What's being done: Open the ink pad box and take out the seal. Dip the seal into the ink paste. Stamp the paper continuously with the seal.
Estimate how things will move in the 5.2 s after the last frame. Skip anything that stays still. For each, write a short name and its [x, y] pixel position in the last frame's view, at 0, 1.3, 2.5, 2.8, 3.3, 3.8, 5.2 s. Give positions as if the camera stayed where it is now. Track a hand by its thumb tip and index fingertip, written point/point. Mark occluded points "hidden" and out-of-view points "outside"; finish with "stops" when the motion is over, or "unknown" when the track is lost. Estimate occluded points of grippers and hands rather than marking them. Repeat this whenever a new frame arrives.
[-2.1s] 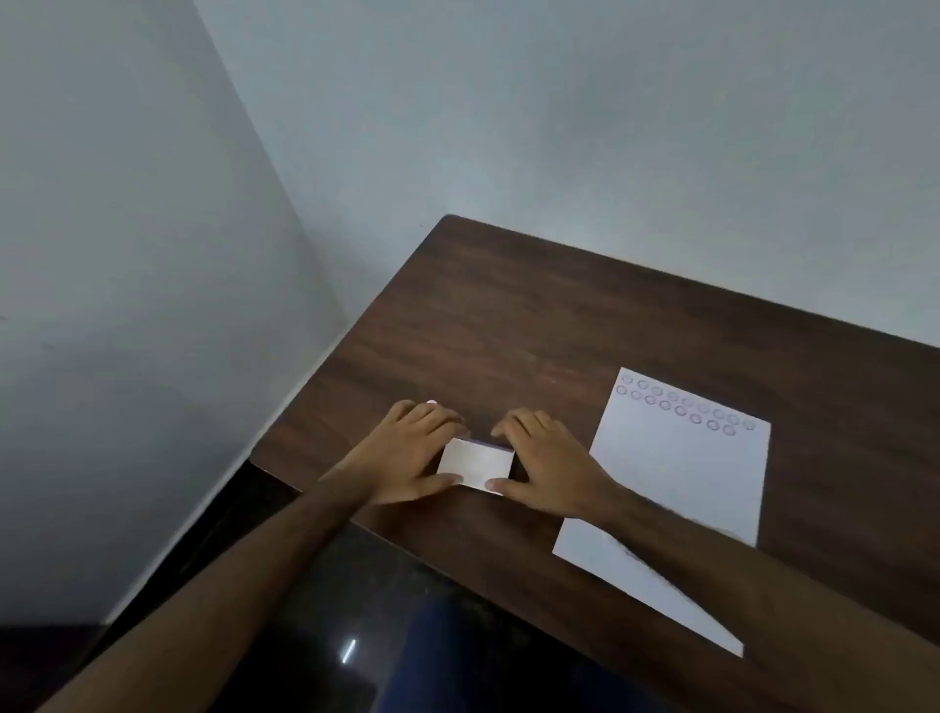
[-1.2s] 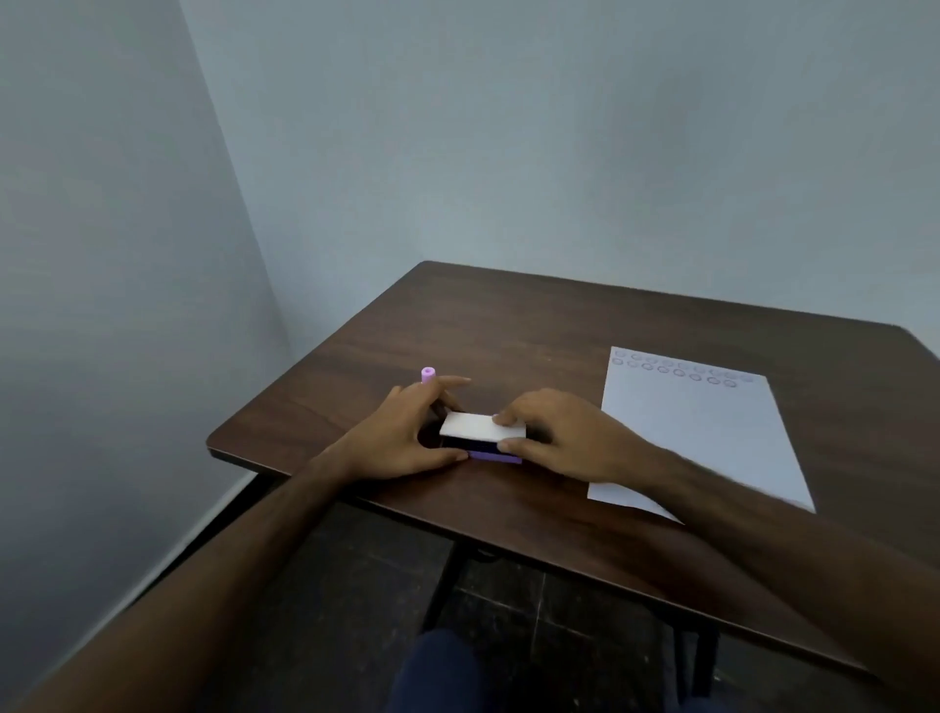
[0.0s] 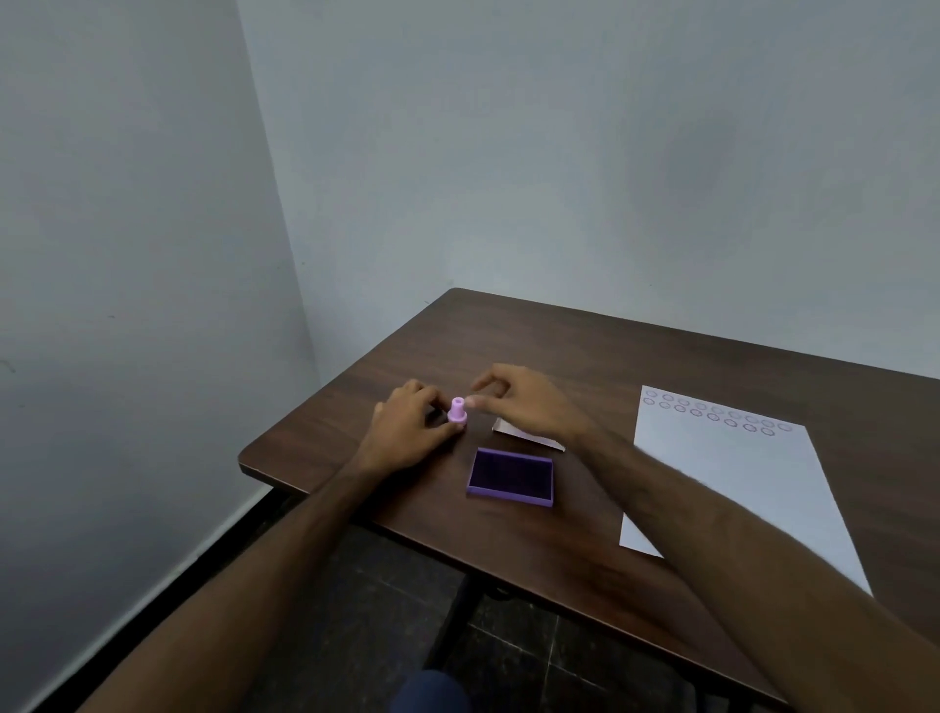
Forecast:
small pink seal stamp: [458, 409] [532, 441] [497, 468] [497, 468] [495, 466] [615, 396] [858, 585]
white stamped paper sheet: [734, 478] [734, 478] [734, 478] [734, 478] [734, 478] [734, 478] [840, 648]
left hand: [464, 416]/[446, 415] [506, 494]/[501, 438] [503, 498]/[485, 460] [503, 500]/[486, 460] [501, 500]/[486, 448] [521, 467]/[515, 426] [723, 539]/[731, 494]
right hand: [464, 398]/[474, 392] [535, 435]/[538, 437] [497, 470]/[487, 462] [496, 470]/[480, 460] [487, 467]/[472, 455] [617, 406]/[611, 399] [874, 607]/[873, 592]

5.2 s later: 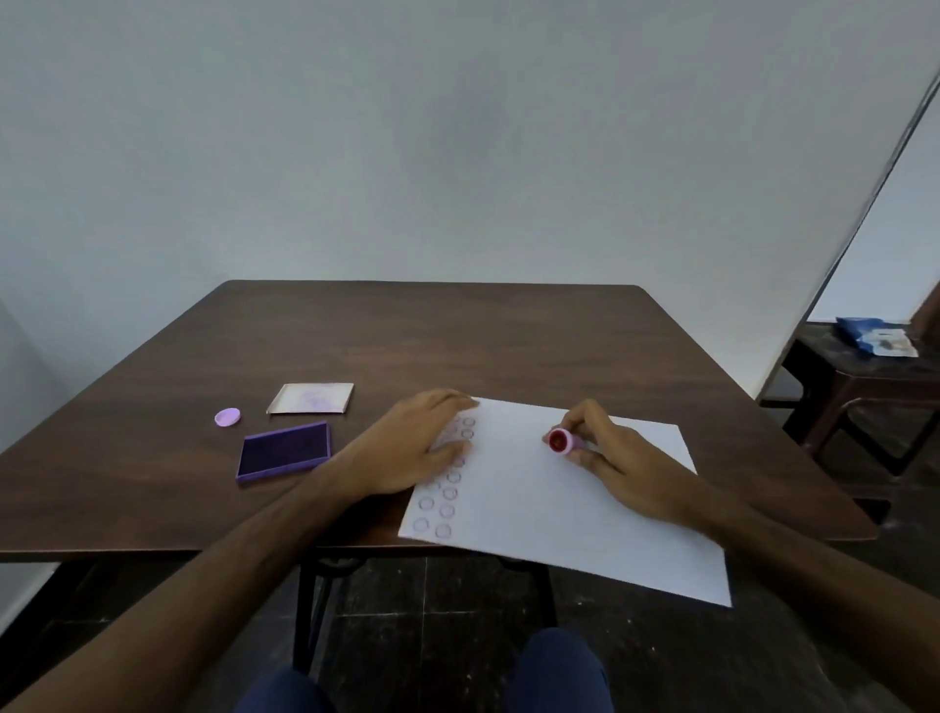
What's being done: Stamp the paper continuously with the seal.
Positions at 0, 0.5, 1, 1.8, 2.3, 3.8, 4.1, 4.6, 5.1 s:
small pink seal stamp: [561, 440] [522, 408] [475, 414] stops
white stamped paper sheet: [558, 490] [568, 513] stops
left hand: [468, 439]/[476, 403] [465, 454]/[464, 415] stops
right hand: [569, 451]/[567, 440] [528, 414]/[525, 406] [467, 413]/[469, 412] [468, 417]/[469, 417] [467, 419]/[470, 419] [475, 428]/[470, 423] [476, 429]/[473, 423] stops

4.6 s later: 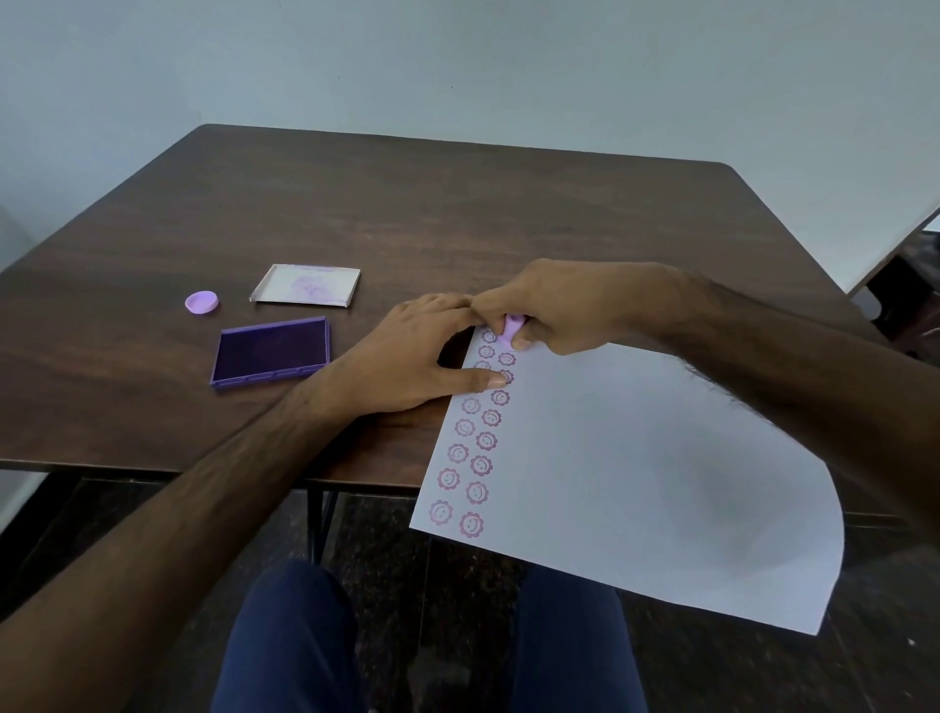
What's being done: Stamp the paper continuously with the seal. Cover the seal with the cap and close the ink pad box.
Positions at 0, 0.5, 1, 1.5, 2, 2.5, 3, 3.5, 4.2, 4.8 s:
small pink seal stamp: [513, 331] [515, 327] [598, 284] [599, 357] [589, 269] [574, 237] [321, 235] [254, 242] [181, 240] [164, 242]
round pink seal cap: [201, 301] [201, 301] [201, 301] [201, 301] [201, 301] [201, 301] [201, 301] [193, 287] [164, 248] [158, 252]
white stamped paper sheet: [630, 456] [630, 456] [630, 456] [599, 422] [544, 327] [546, 307] [554, 300] stops
left hand: [502, 376]/[501, 320] [501, 376]/[497, 316] [502, 373]/[498, 311] [493, 338]/[503, 294] [532, 311]/[515, 264] [496, 263]/[495, 232] [182, 323]/[170, 286] [205, 291]/[197, 283] [189, 271]/[173, 220] [190, 248]/[180, 243]
right hand: [513, 338]/[510, 331] [514, 333]/[519, 328] [611, 291]/[575, 281] [612, 359]/[578, 350] [589, 266]/[578, 283] [577, 232]/[564, 245] [330, 239]/[320, 234] [267, 247]/[271, 245] [193, 245]/[194, 236] [174, 227]/[200, 218]

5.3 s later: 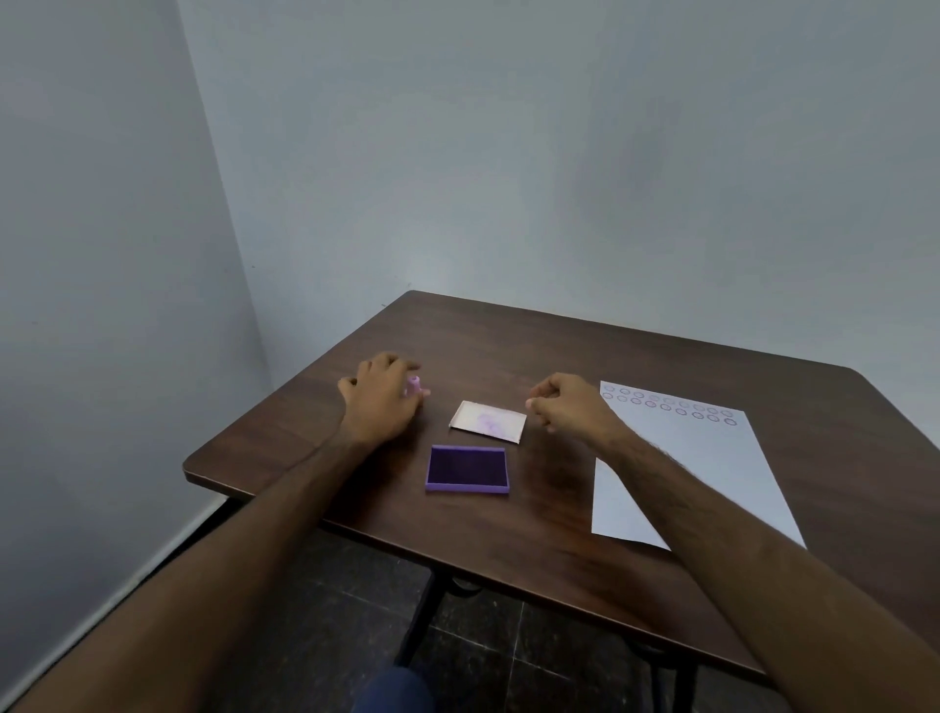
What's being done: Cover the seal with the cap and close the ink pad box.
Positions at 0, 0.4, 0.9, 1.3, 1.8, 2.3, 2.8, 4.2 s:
white ink pad lid: [488, 422] [491, 421] [488, 395] [469, 414] [469, 426] [473, 438] [470, 465] [513, 395]
purple ink pad base: [467, 469] [467, 469] [467, 469] [467, 469] [467, 469] [467, 469] [467, 469] [513, 396]
left hand: [423, 389]/[417, 372] [454, 395]/[460, 396] [449, 397]/[446, 371] [425, 423]/[432, 405] [425, 432]/[431, 417] [429, 442]/[439, 438] [417, 457]/[452, 439] [474, 392]/[485, 380]
right hand: [532, 402]/[532, 401] [526, 419]/[534, 427] [527, 405]/[531, 384] [511, 416]/[504, 415] [509, 427]/[506, 423] [516, 443]/[507, 438] [523, 464]/[503, 450] [532, 405]/[528, 382]

